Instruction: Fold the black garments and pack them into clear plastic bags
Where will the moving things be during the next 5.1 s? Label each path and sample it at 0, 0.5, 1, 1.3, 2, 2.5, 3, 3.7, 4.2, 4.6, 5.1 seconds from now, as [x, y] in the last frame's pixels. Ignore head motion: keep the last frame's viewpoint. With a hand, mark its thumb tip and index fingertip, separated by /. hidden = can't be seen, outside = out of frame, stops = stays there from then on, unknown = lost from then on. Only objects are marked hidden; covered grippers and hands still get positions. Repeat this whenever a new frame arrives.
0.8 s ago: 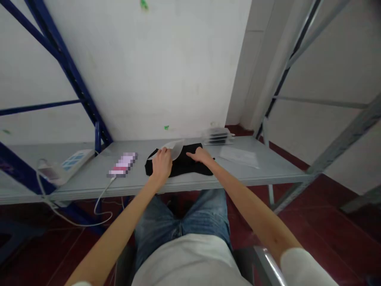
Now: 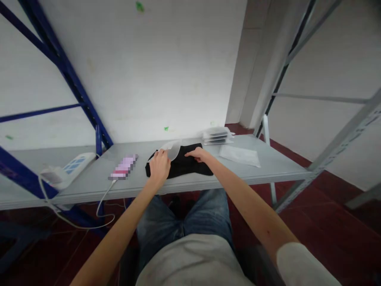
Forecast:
clear plastic bag: [170, 149] [170, 148] [169, 148] [170, 148] [180, 146] [183, 150] stops
left hand: [166, 157]/[169, 152] [166, 157]/[168, 152] [165, 157]/[167, 152] [166, 158]/[168, 153] [180, 161]/[185, 152] [175, 161]/[182, 154] [178, 160]/[181, 157] [178, 160]/[178, 158] [169, 158]/[168, 161] [163, 161]/[165, 161] [170, 154]/[170, 157]
right hand: [184, 156]/[190, 156] [184, 154]/[187, 153] [181, 154]/[185, 152] [183, 153]/[186, 150] [190, 153]/[193, 151] [186, 152]/[186, 152] [194, 158]/[197, 151] [194, 157]/[192, 152] [171, 164]/[169, 160] [166, 162]/[163, 161] [202, 156]/[199, 157]

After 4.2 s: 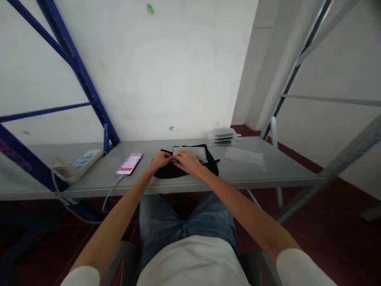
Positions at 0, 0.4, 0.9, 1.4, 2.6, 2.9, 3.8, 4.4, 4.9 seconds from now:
left hand: [173, 157]/[172, 161] [167, 160]/[170, 161] [175, 154]/[175, 156] [175, 156]/[170, 154] [180, 172]/[180, 161] [180, 172]/[184, 164] [180, 172]/[180, 161] [181, 173]/[183, 164] [181, 173]/[182, 164]
right hand: [175, 163]/[174, 160] [171, 162]/[168, 161] [206, 157]/[203, 158] [199, 161]/[197, 157] [195, 170]/[197, 158] [194, 170]/[198, 157] [194, 171]/[196, 159] stops

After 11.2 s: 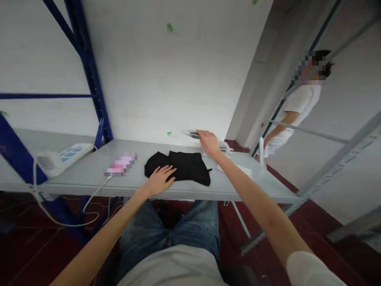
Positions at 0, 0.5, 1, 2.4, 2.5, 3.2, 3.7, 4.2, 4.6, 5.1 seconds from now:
clear plastic bag: [196, 134] [216, 142] stops
folded black garment: [196, 135] [213, 144] [215, 143] hidden hidden hidden hidden hidden hidden hidden
left hand: [174, 178]/[177, 170] [174, 178]/[177, 170] [174, 178]/[177, 170] [164, 166]/[168, 156] [158, 159]/[157, 153] [161, 170]/[164, 160] [153, 175]/[155, 176] [160, 157]/[157, 158] [160, 161]/[157, 160] [158, 153]/[153, 154]
right hand: [202, 139]/[196, 132] [216, 147]/[212, 141] [220, 145]/[216, 141] [202, 171]/[198, 166] [198, 170]/[194, 166] [203, 182]/[199, 176] [213, 181]/[209, 181] [207, 160]/[206, 163] [206, 160]/[206, 161] [163, 169]/[171, 158]

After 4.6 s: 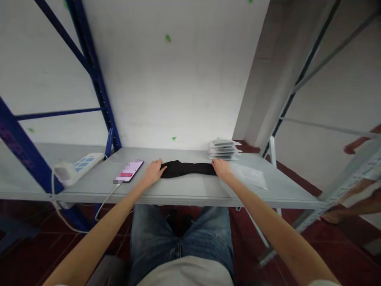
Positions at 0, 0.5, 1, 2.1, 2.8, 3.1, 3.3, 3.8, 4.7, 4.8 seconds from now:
black garment: [188, 168] [189, 167] [198, 169] [199, 168] [197, 170] [196, 169] [195, 170] [189, 178] stops
clear plastic bag: [248, 175] [248, 175] [248, 175] [248, 175] [248, 175] [248, 175] [248, 175] [246, 175] [189, 167] [190, 168]
left hand: [166, 166]/[163, 166] [164, 159]/[159, 160] [187, 157]/[184, 150] [186, 173]/[175, 166] [182, 175]/[183, 171] [181, 175]/[183, 169] [181, 178]/[185, 173] [182, 183]/[185, 172] [174, 174]/[173, 168] [179, 176]/[178, 168]
right hand: [213, 163]/[213, 164] [169, 175]/[177, 163] [180, 180]/[185, 168] [179, 158]/[183, 154] [192, 168]/[192, 163] [192, 179]/[190, 166] [193, 180]/[192, 168] [230, 173]/[228, 174] [206, 172]/[200, 170] [204, 173]/[197, 171]

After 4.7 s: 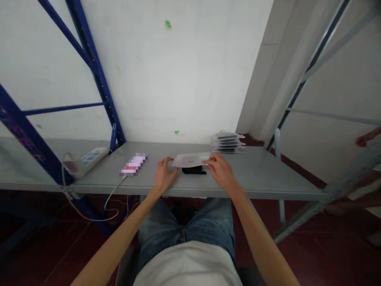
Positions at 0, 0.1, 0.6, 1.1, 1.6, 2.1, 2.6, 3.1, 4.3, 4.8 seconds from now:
clear plastic bag: [192, 160] [193, 160] [188, 160] [194, 158] [194, 157] [192, 159] [190, 158] [194, 157] [176, 154] [176, 154]
left hand: [177, 166]/[176, 161] [182, 168]/[181, 161] [190, 170]/[191, 169] [178, 164]/[178, 164] [174, 163]/[174, 164] [182, 172]/[182, 172] [180, 170]/[182, 171] [180, 167]/[182, 166] [172, 166]/[177, 158] [172, 167]/[175, 158]
right hand: [208, 164]/[202, 163] [206, 165]/[200, 163] [193, 170]/[190, 169] [211, 160]/[208, 161] [215, 160]/[211, 160] [212, 161]/[208, 161] [207, 164]/[201, 161] [192, 167]/[187, 167] [193, 167]/[200, 168] [191, 175]/[193, 171]

